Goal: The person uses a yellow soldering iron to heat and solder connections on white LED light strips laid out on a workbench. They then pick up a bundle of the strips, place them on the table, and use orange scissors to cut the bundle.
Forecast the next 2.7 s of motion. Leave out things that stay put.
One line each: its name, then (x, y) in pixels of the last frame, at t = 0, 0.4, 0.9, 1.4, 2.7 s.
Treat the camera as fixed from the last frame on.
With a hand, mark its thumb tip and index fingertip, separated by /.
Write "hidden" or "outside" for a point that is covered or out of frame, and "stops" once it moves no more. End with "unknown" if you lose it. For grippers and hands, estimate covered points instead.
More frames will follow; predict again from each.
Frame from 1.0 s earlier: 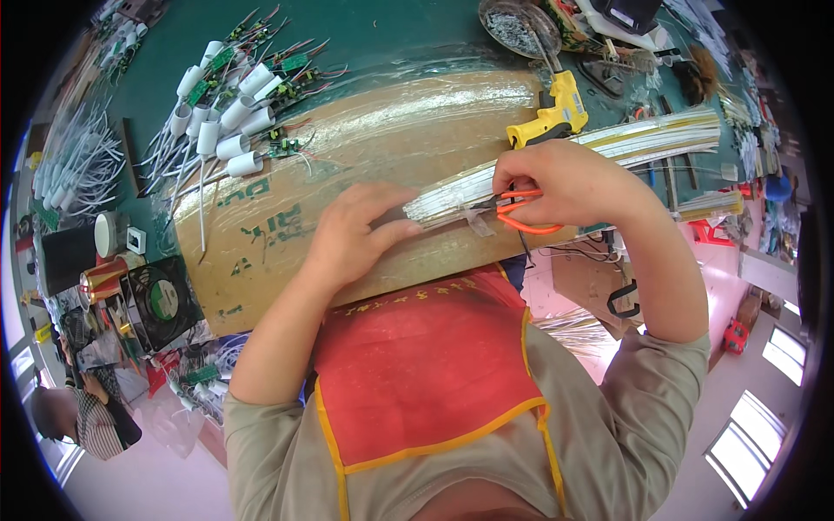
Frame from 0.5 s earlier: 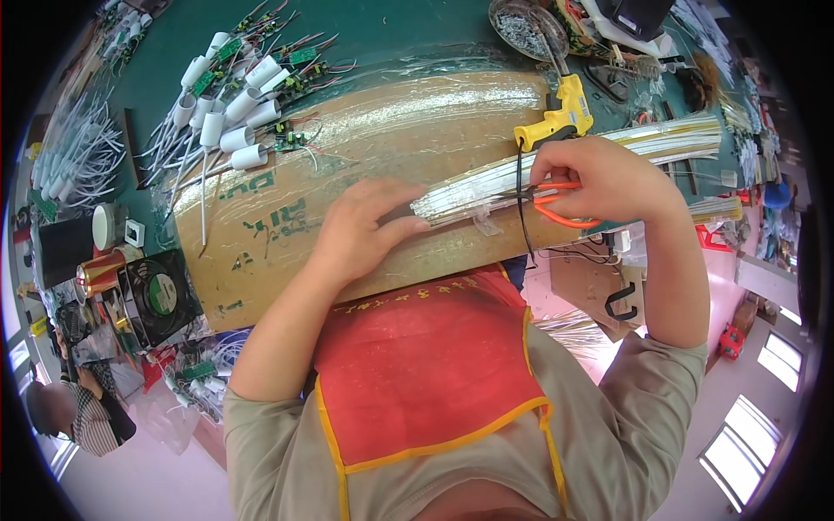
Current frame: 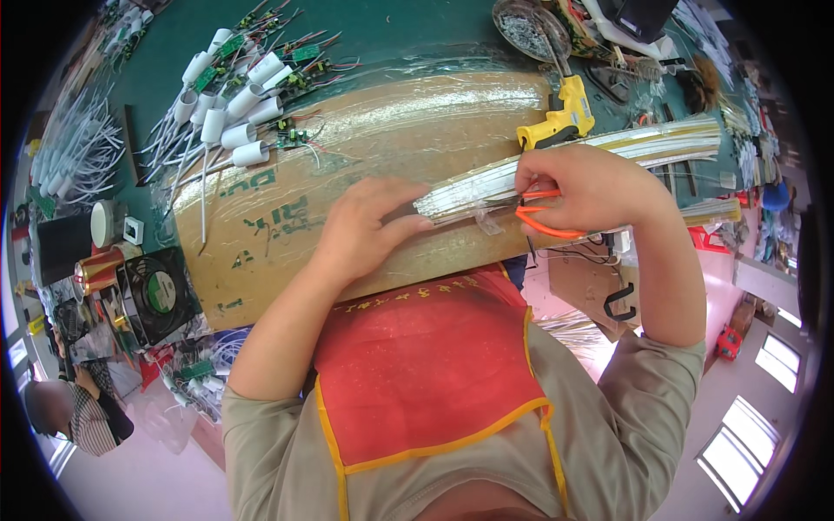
orange scissors: (532, 212) (517, 209) (516, 270) (524, 212) (478, 252)
right hand: (536, 219)/(535, 189) (520, 216)/(521, 190) (523, 274)/(512, 246) (528, 218)/(529, 190) (487, 257)/(485, 231)

